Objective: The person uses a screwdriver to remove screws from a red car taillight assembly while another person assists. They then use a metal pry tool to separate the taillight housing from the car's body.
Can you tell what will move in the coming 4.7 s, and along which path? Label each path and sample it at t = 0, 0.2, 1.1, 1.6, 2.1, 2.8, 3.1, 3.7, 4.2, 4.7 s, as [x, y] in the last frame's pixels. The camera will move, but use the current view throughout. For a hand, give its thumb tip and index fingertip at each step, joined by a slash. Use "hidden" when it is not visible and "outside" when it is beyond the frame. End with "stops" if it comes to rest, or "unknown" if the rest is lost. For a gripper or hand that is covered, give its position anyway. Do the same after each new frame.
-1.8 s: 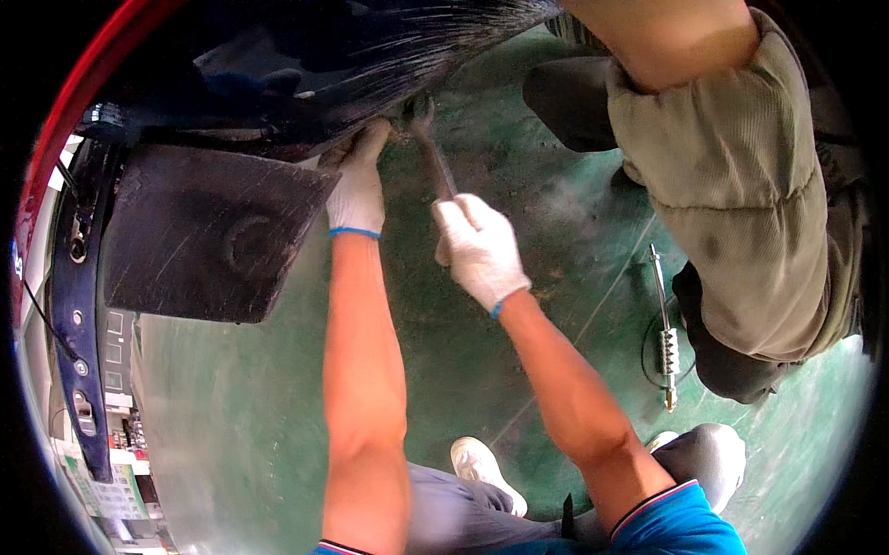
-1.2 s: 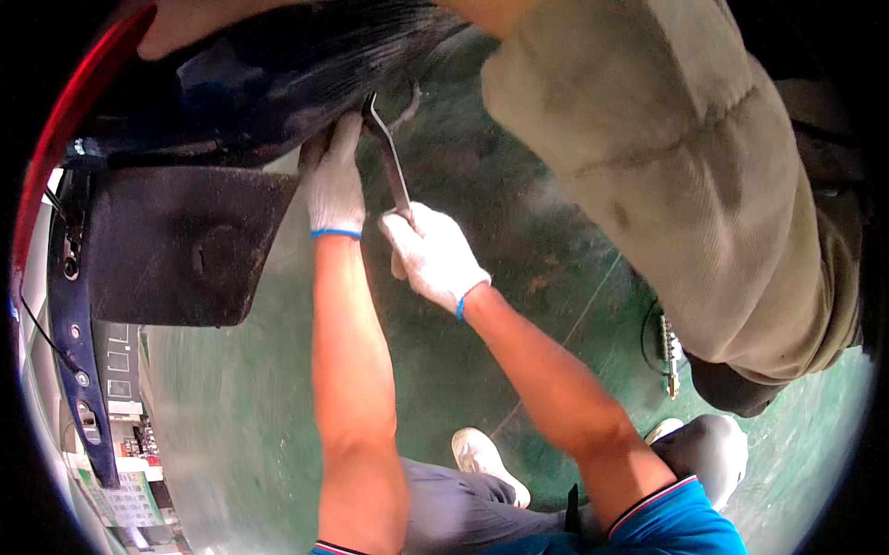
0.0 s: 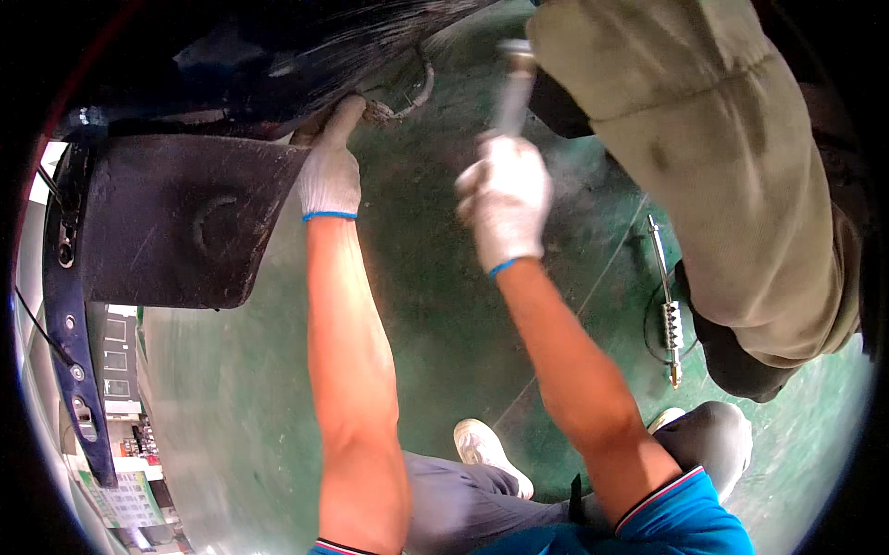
metal pry tool: [511, 105] [529, 109] [395, 156] [405, 153] [508, 118] [495, 143] [471, 150] [597, 135] [413, 155] [411, 159]
grey wiring connector with cable: [385, 111] [382, 115] [405, 109] [399, 104] [386, 119] [395, 106] [395, 106] [403, 103] [397, 99] [396, 98]
left hand: [353, 121]/[348, 110] [350, 114]/[345, 103] [356, 106]/[350, 98] [354, 108]/[346, 93] [360, 104]/[352, 98] [308, 162]/[310, 152] [339, 119]/[339, 106] [375, 76]/[364, 77] [363, 81]/[357, 94] [356, 86]/[353, 99]
right hand: [482, 144]/[473, 153] [494, 146]/[476, 159] [422, 192]/[416, 214] [415, 193]/[409, 211] [485, 160]/[463, 183] [484, 177]/[473, 187] [462, 191]/[456, 203] [555, 157]/[534, 153] [420, 205]/[431, 207] [422, 196]/[426, 217]

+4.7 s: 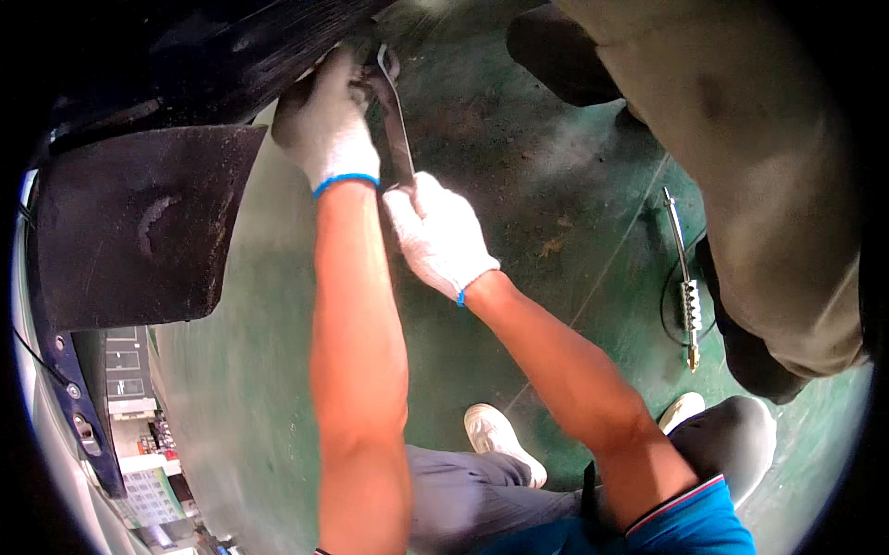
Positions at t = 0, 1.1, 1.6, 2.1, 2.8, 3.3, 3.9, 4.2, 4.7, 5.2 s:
metal pry tool: [397, 133] [428, 137] [433, 134] [412, 141] [383, 145] [381, 152] [429, 139] [407, 117] [399, 106] [394, 110]
grey wiring connector with cable: [372, 67] [367, 73] [372, 72] [362, 83] stops
left hand: [331, 60]/[330, 74] [334, 55]/[310, 59] [331, 86]/[326, 74] [336, 71]/[329, 59] [329, 75]/[312, 68] [338, 72]/[322, 64] [327, 78]/[334, 68] stops
right hand: [412, 174]/[418, 196] [428, 192]/[437, 206] [438, 170]/[436, 188] [406, 199]/[419, 215] [410, 179]/[416, 190] [400, 202]/[413, 200] [432, 148]/[427, 163] [402, 134]/[419, 138] [397, 118]/[414, 128] [383, 120]/[410, 140]

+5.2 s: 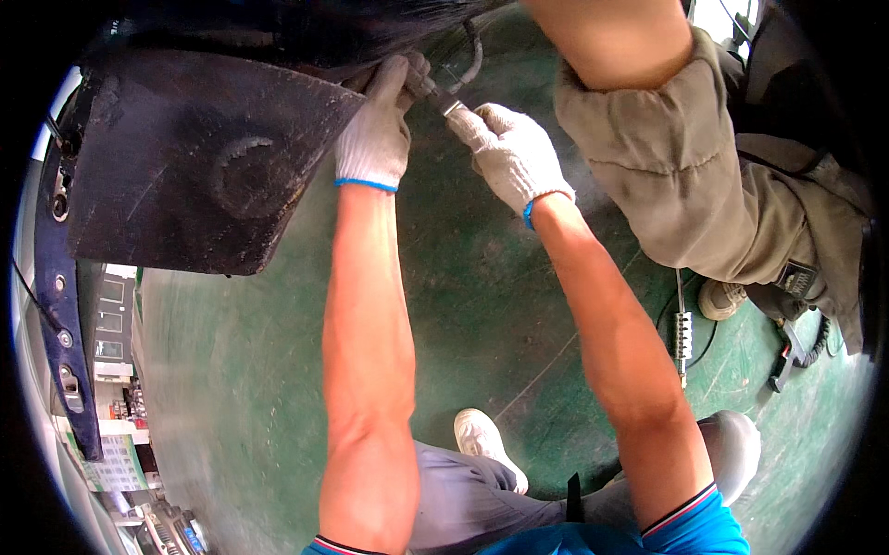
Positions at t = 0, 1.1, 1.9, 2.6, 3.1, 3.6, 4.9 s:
metal pry tool: [453, 108] [469, 86] [469, 93] [466, 181] [500, 197] [524, 278] hidden
grey wiring connector with cable: [424, 79] [424, 87] [414, 90] [422, 88] [447, 120] [447, 120] hidden
left hand: [392, 59]/[405, 55] [402, 60]/[403, 48] [393, 62]/[394, 54] [404, 52]/[402, 52] [412, 57]/[394, 46] [423, 132]/[416, 139] [68, 267]/[112, 218]
right hand: [444, 115]/[461, 140] [433, 97]/[424, 95] [427, 93]/[415, 85] [441, 88]/[443, 92] [524, 110]/[527, 120] [502, 217]/[512, 225] outside/[681, 530]

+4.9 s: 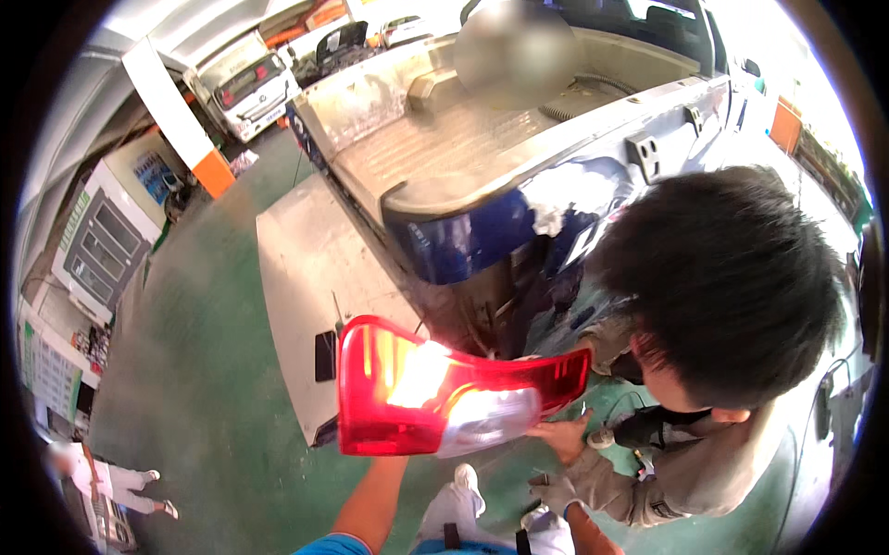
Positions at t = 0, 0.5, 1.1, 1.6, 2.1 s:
black taillight cable: hidden [538, 355] [560, 339] [578, 329] [569, 332]
left hand: [416, 396]/[435, 391] [474, 392]/[493, 393] [489, 352]/[501, 363] [521, 333]/[527, 333] [537, 326]/[541, 326]
right hand: [534, 491]/[532, 484] [555, 496]/[553, 486] [562, 479]/[563, 472] [561, 505]/[564, 497] [532, 455]/[536, 449]

